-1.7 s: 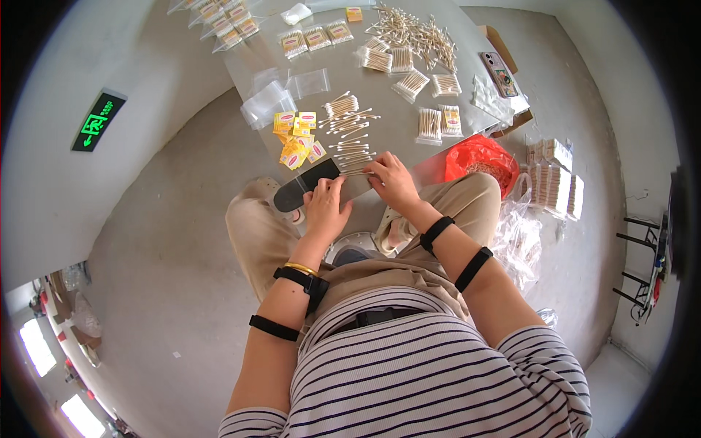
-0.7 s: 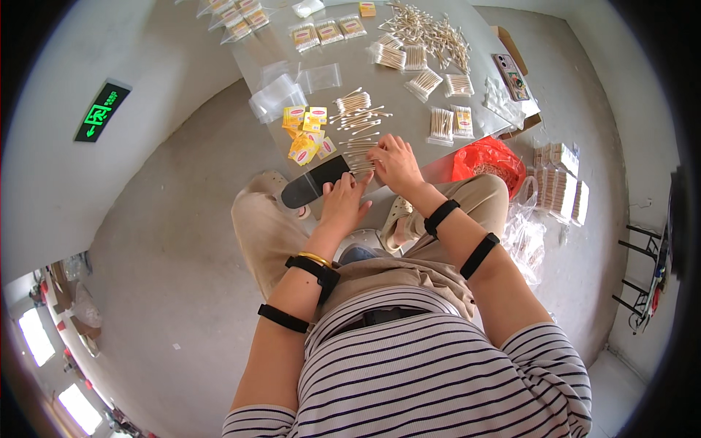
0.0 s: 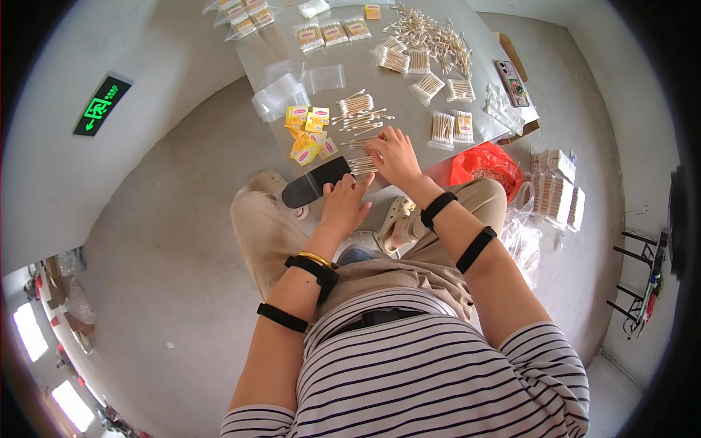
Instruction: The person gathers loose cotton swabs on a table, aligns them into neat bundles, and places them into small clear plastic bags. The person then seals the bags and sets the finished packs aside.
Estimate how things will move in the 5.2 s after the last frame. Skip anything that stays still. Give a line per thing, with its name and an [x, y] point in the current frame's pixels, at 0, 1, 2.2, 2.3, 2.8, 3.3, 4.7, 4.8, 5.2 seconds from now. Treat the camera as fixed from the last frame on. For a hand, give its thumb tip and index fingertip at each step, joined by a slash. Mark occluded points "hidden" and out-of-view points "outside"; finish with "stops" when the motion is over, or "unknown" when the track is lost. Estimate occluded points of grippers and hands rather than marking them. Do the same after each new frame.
left hand: [367, 205]/[372, 174] [367, 206]/[372, 174] [357, 182]/[341, 153] [358, 180]/[337, 150] [364, 181]/[339, 150] [365, 180]/[337, 149] [373, 180]/[362, 145] [368, 177]/[353, 142] [365, 185]/[338, 151]
right hand: [376, 154]/[370, 152] [374, 137]/[366, 134] [383, 154]/[377, 139] [379, 163]/[382, 136] [363, 179]/[375, 140] [362, 181]/[373, 139] [371, 187]/[384, 146] [368, 186]/[380, 145] [357, 184]/[367, 143]

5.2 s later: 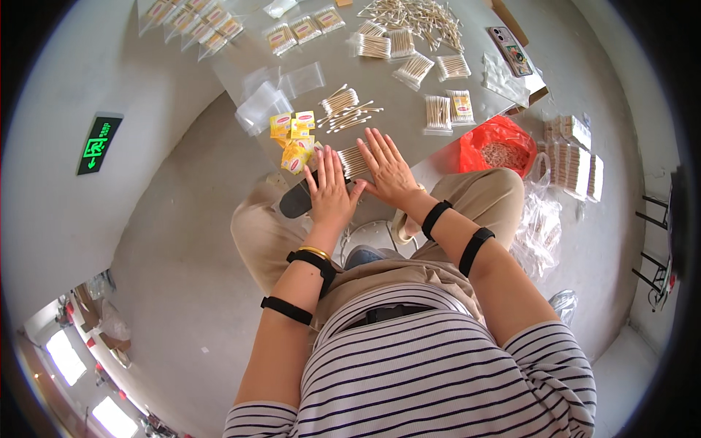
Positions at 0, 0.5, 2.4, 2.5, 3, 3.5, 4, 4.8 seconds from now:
bundle of cotton swabs: [353, 161] [351, 162] [351, 165] [350, 166] [338, 171] [327, 176] [319, 183] [310, 192]
yellow paper label: hidden hidden [343, 159] [343, 159] [335, 166] [326, 173] [318, 182] [308, 191]
small clear plastic bag: [294, 201] [294, 201] [294, 201] [294, 201] [303, 195] [307, 191] [309, 193] [298, 200]
left hand: [364, 182]/[332, 152] [331, 168]/[312, 146] [337, 163]/[335, 167] [338, 163]/[336, 167] [314, 177]/[304, 186] [305, 187]/[299, 192] [303, 189]/[303, 196] [267, 193]/[270, 200]

